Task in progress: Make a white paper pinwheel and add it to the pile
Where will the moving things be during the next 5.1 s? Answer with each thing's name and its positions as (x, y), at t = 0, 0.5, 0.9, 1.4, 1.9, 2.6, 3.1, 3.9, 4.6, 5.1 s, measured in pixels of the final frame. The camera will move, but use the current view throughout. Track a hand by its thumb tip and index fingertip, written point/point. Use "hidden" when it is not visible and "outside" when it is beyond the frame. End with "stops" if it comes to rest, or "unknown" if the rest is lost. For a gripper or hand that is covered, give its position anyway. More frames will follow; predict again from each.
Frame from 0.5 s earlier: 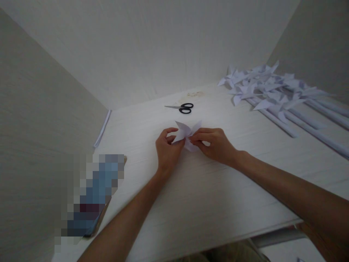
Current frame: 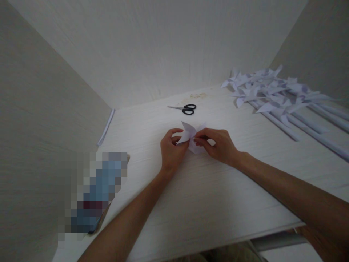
left hand: (190, 140)/(184, 132) (188, 138)/(181, 131) (187, 138)/(181, 131) (186, 137)/(179, 131) (187, 137)/(181, 132) (189, 138)/(181, 130) (187, 138)/(180, 130) (188, 139)/(181, 130) (187, 137)/(181, 129) (186, 136)/(177, 129)

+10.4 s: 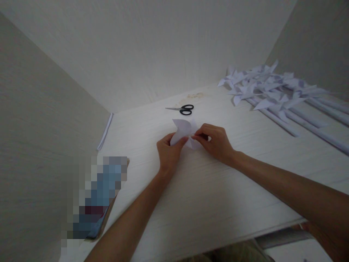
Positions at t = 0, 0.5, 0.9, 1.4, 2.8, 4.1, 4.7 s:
left hand: (187, 138)/(184, 136) (187, 138)/(186, 142) (189, 138)/(187, 139) (189, 137)/(187, 138) (181, 133)/(184, 137) (183, 133)/(191, 130) (184, 133)/(193, 136)

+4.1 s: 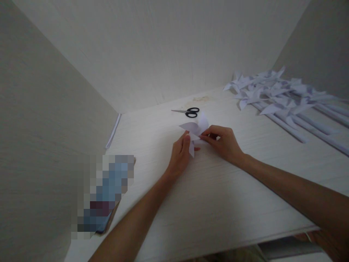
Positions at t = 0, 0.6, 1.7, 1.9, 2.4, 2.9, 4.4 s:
left hand: (190, 135)/(197, 132) (190, 135)/(199, 137) (188, 134)/(188, 131) (190, 135)/(190, 134) (189, 136)/(190, 143) (190, 136)/(189, 144) (192, 137)/(194, 141)

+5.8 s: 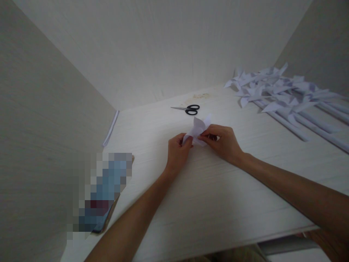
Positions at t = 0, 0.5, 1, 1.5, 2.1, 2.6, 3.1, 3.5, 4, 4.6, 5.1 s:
left hand: (193, 137)/(195, 139) (192, 137)/(195, 139) (193, 137)/(195, 141) (193, 136)/(195, 140) (191, 135)/(192, 140) (193, 138)/(195, 140) (193, 138)/(194, 141) (193, 139)/(195, 141) (190, 135)/(190, 131) (184, 133)/(177, 122) (189, 133)/(189, 129)
right hand: (199, 137)/(200, 139) (199, 136)/(201, 139) (198, 137)/(201, 140) (198, 137)/(200, 139) (199, 136)/(199, 136) (200, 137)/(197, 140) (200, 136)/(198, 137) (201, 137)/(199, 137) (200, 135)/(199, 135) (202, 130)/(204, 130) (203, 128)/(205, 129)

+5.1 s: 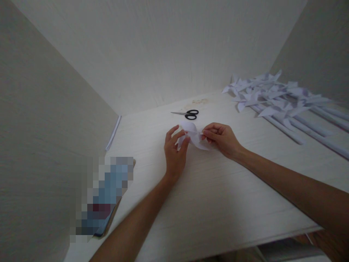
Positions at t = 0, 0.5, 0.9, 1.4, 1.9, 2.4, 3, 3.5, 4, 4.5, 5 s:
left hand: (189, 137)/(188, 133) (190, 139)/(192, 139) (190, 140)/(192, 140) (191, 141)/(194, 141) (190, 141)/(195, 142) (189, 142)/(193, 138) (189, 141)/(189, 133) (190, 139)/(196, 135) (192, 141)/(194, 141) (193, 143)/(192, 134) (187, 136)/(192, 136)
right hand: (202, 133)/(204, 133) (201, 134)/(203, 135) (198, 138)/(201, 138) (198, 138)/(201, 138) (199, 140)/(201, 140) (199, 141)/(201, 143) (198, 141)/(198, 143) (199, 142)/(200, 144) (200, 141)/(203, 143) (200, 139)/(203, 139) (201, 140)/(203, 140)

